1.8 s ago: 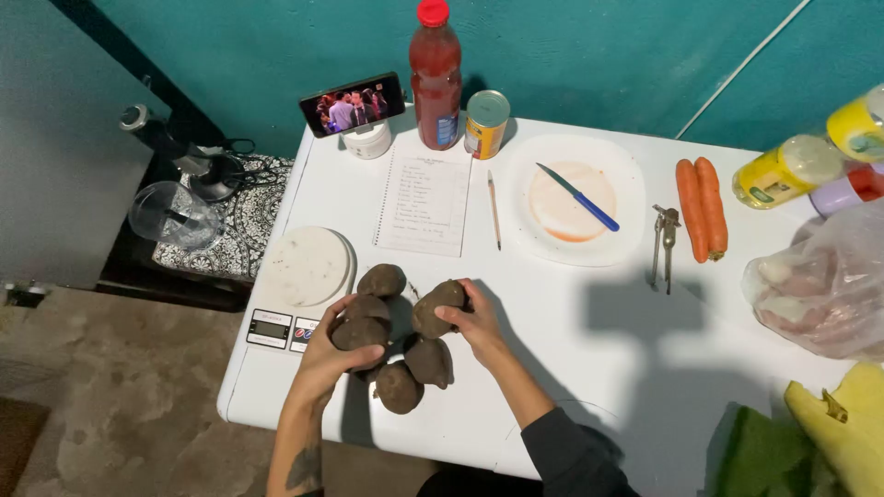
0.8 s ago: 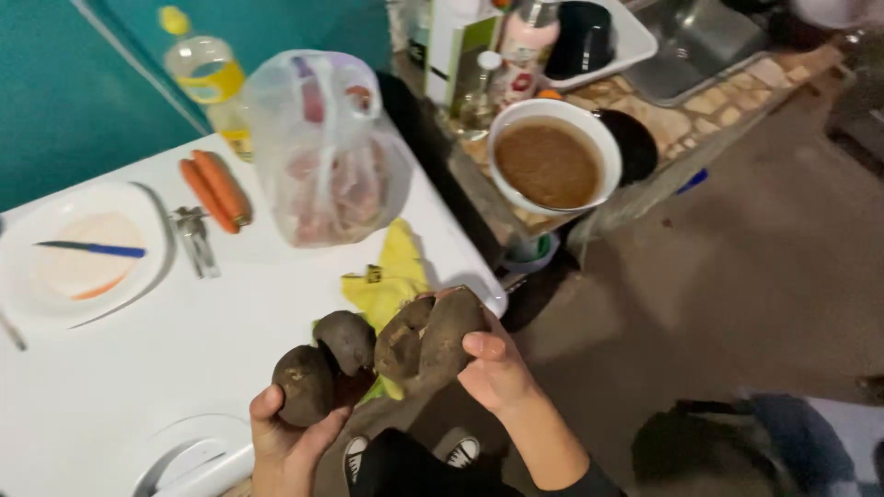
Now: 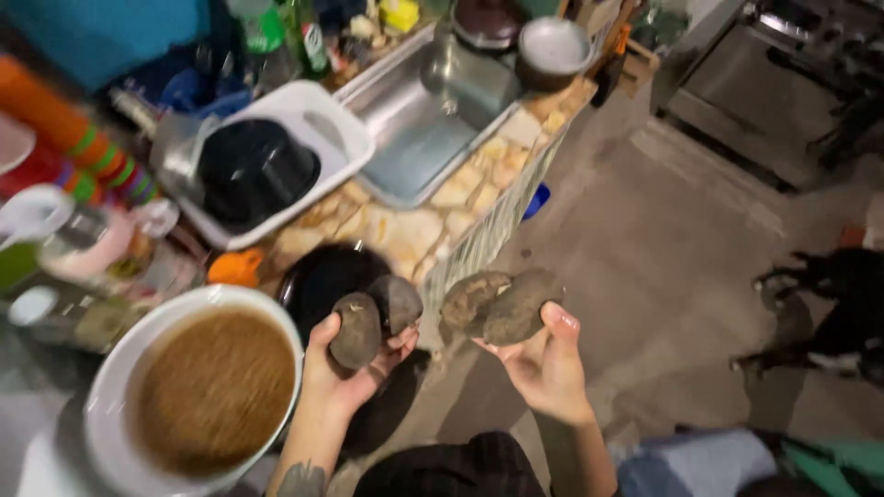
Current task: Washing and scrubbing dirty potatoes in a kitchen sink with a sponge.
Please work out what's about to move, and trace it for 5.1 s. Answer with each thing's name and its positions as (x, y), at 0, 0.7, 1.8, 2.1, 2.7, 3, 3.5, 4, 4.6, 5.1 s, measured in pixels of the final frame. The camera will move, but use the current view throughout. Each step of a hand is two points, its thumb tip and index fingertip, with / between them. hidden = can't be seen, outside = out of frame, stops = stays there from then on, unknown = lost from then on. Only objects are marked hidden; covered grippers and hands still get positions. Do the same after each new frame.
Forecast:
rounded brown potato: (355, 330) (404, 165) (446, 134) (458, 125) stops
round dark potato: (395, 302) (408, 155) (438, 122) (447, 112) stops
oblong brown potato: (521, 306) (468, 112) (439, 153) (433, 162) stops
muddy brown potato: (471, 302) (460, 143) (403, 160) stops
left hand: (333, 320)/(381, 298) (396, 150)/(394, 157) (425, 164)/(389, 140) (446, 129)/(409, 130) (440, 232)/(400, 241) (367, 393)/(333, 402) outside outside outside outside
right hand: (554, 305)/(512, 294) (466, 108)/(465, 103) (412, 160)/(400, 135) (410, 127)/(402, 126) (398, 153)/(373, 167) (322, 296)/(302, 319) outside outside outside outside

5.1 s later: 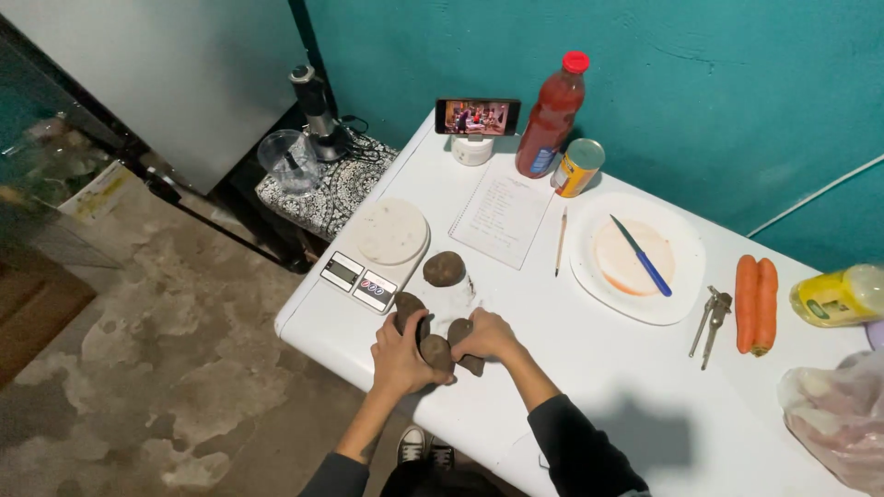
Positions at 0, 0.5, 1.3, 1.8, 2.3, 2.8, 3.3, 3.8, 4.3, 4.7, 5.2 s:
small oval potato: (443, 269) hidden hidden hidden (539, 440) outside outside outside outside outside outside
knobbly dark potato: (466, 345) (399, 297) (380, 305) (414, 318) outside outside outside outside outside outside outside
large brown potato: (435, 353) (409, 366) (384, 358) (376, 364) (399, 440) outside outside outside outside outside outside
slender dark potato: (409, 311) (387, 331) (358, 332) (363, 315) (455, 363) outside outside outside outside outside outside
left hand: (450, 383)/(425, 312) (434, 415)/(422, 342) (406, 408)/(392, 349) (388, 404)/(387, 348) (369, 456)/(399, 368) outside outside outside outside outside outside
right hand: (456, 356)/(475, 319) (433, 327)/(408, 289) (383, 354)/(387, 311) (413, 333)/(421, 312) (613, 475)/(558, 400) outside outside outside outside outside outside

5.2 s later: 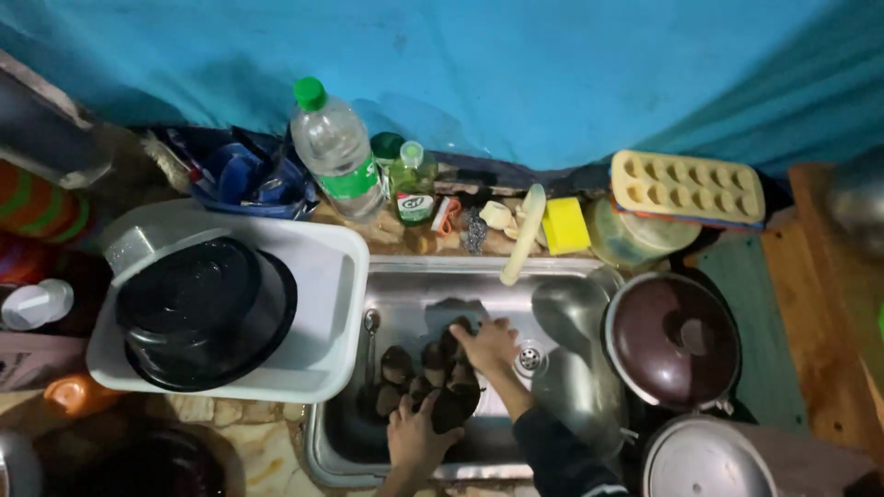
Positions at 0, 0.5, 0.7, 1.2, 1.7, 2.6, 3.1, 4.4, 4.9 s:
small oval potato: (480, 386) (480, 346) (480, 346) hidden hidden (486, 348) (496, 300) (513, 308) (496, 315)
large brown potato: (452, 407) (468, 384) stops
cream curved faucet spout: (526, 232) (526, 232) (526, 232) (526, 232) (526, 232) (540, 226) (549, 229) stops
left hand: (459, 437)/(433, 389) (456, 377)/(445, 362) (474, 334)/(467, 317) (457, 275)/(460, 268) (488, 282)/(485, 267) (495, 359)/(483, 333) (519, 317)/(497, 280) (500, 278)/(516, 290) (455, 241)/(452, 219)
right hand: (453, 332)/(486, 315) (485, 216)/(490, 202) (481, 237)/(485, 221) (485, 270)/(472, 272) (486, 267)/(471, 279) (531, 283)/(511, 271) (494, 269)/(483, 286) (515, 293)/(518, 277) (502, 294)/(500, 301)

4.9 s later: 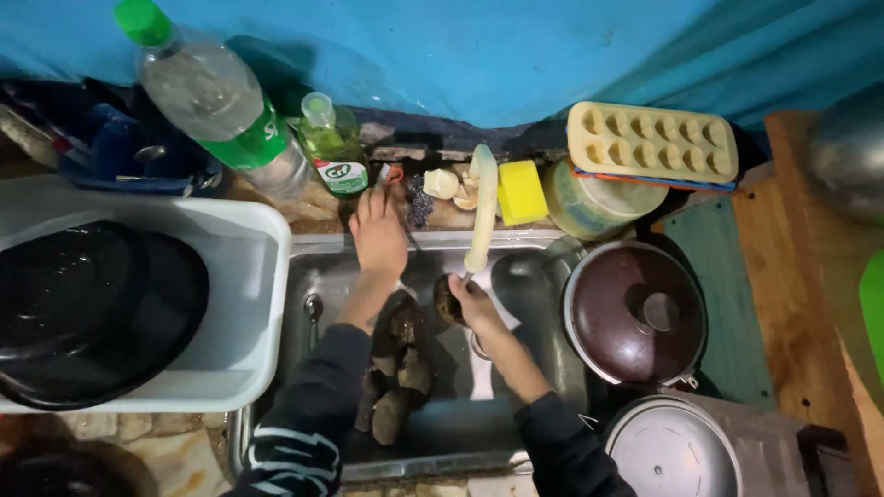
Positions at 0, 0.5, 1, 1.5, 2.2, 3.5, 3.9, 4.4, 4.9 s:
small oval potato: (449, 298) (462, 318) (444, 301) (466, 308) (461, 311) (468, 303) (454, 297) (459, 312) (456, 317)
small orange scrub brush: (389, 177) (449, 317) (471, 299) (487, 307) (483, 313) (499, 307) (501, 296) (462, 289) (458, 308)
left hand: (393, 220)/(389, 195) (464, 322)/(451, 302) (428, 298)/(444, 287) (445, 235)/(433, 210) (435, 198)/(439, 178) (438, 233)/(428, 210) (432, 276)/(453, 272) (439, 280)/(461, 280) (443, 284)/(461, 284)
right hand: (452, 276)/(454, 282) (458, 286)/(457, 287) (454, 303)/(465, 309) (466, 308)/(471, 290) (462, 312)/(466, 291) (478, 300)/(481, 283) (490, 298)/(495, 298) (463, 297)/(469, 277) (462, 309)/(459, 302)

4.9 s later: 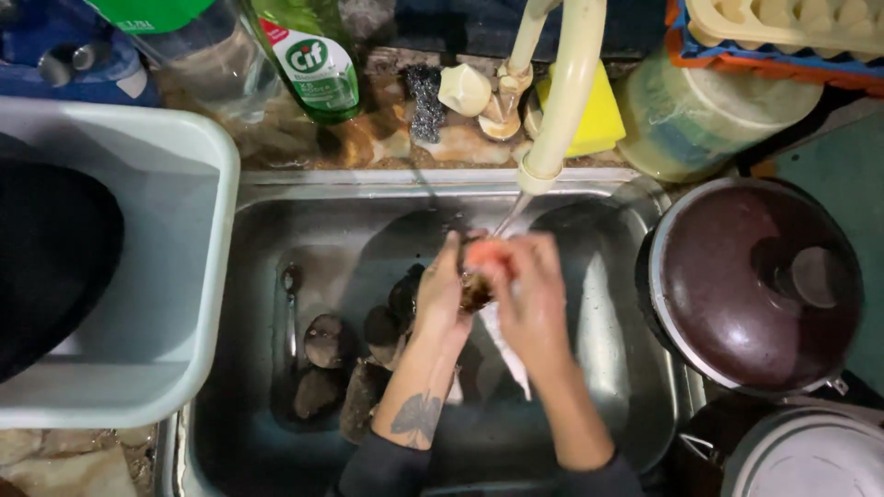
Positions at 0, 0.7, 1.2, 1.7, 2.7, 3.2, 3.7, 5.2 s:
small oval potato: (474, 283) (470, 283) (480, 277) (480, 274) (474, 278) (475, 267) (472, 266) (474, 251)
small orange scrub brush: (485, 255) (474, 258) (494, 238) (491, 235) (477, 245) (496, 226) (520, 239) (482, 263)
left hand: (456, 235)/(481, 237) (448, 235)/(473, 233) (459, 240)/(478, 239) (461, 240)/(476, 252) (456, 236)/(473, 238) (462, 233)/(481, 239) (461, 230)/(482, 236) (502, 285)/(488, 213)
right hand: (488, 263)/(484, 251) (483, 273)/(481, 252) (499, 235)/(501, 236) (491, 238)/(494, 235) (476, 242)/(484, 235) (491, 251)/(494, 231) (531, 250)/(516, 243) (482, 281)/(485, 255)

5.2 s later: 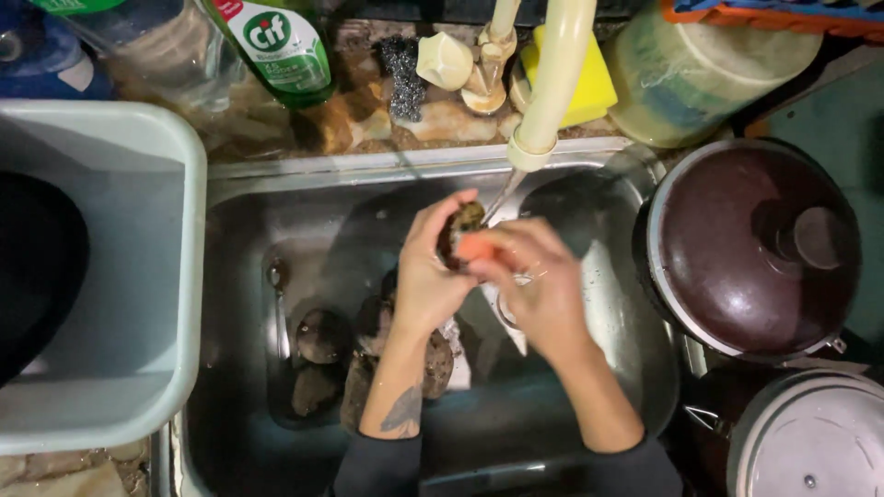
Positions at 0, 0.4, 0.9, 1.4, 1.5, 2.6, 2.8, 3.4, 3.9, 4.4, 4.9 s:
small oval potato: (463, 235) (472, 250) (483, 248) (483, 250) (477, 254) (464, 227) (478, 248) (464, 232) (464, 232) (476, 248) (476, 246)
small orange scrub brush: (472, 247) (480, 226) (496, 214) (493, 217) (470, 241) (462, 255) (480, 219) (467, 247) (473, 249) (479, 211) (489, 226)
left hand: (494, 268)/(475, 193) (502, 281)/(474, 207) (508, 283)/(482, 208) (493, 275)/(477, 208) (493, 268)/(474, 204) (486, 248)/(462, 196) (485, 266)/(478, 215) (487, 253)/(467, 201) (487, 255)/(469, 203) (487, 261)/(474, 209) (492, 263)/(475, 205)
right hand: (473, 266)/(474, 238) (487, 241)/(486, 219) (499, 225)/(500, 205) (502, 228)/(507, 208) (481, 256)/(482, 235) (468, 268)/(465, 247) (485, 234)/(487, 215) (472, 257)/(471, 238) (478, 260)/(476, 239) (483, 223)/(488, 206) (492, 236)/(491, 225)

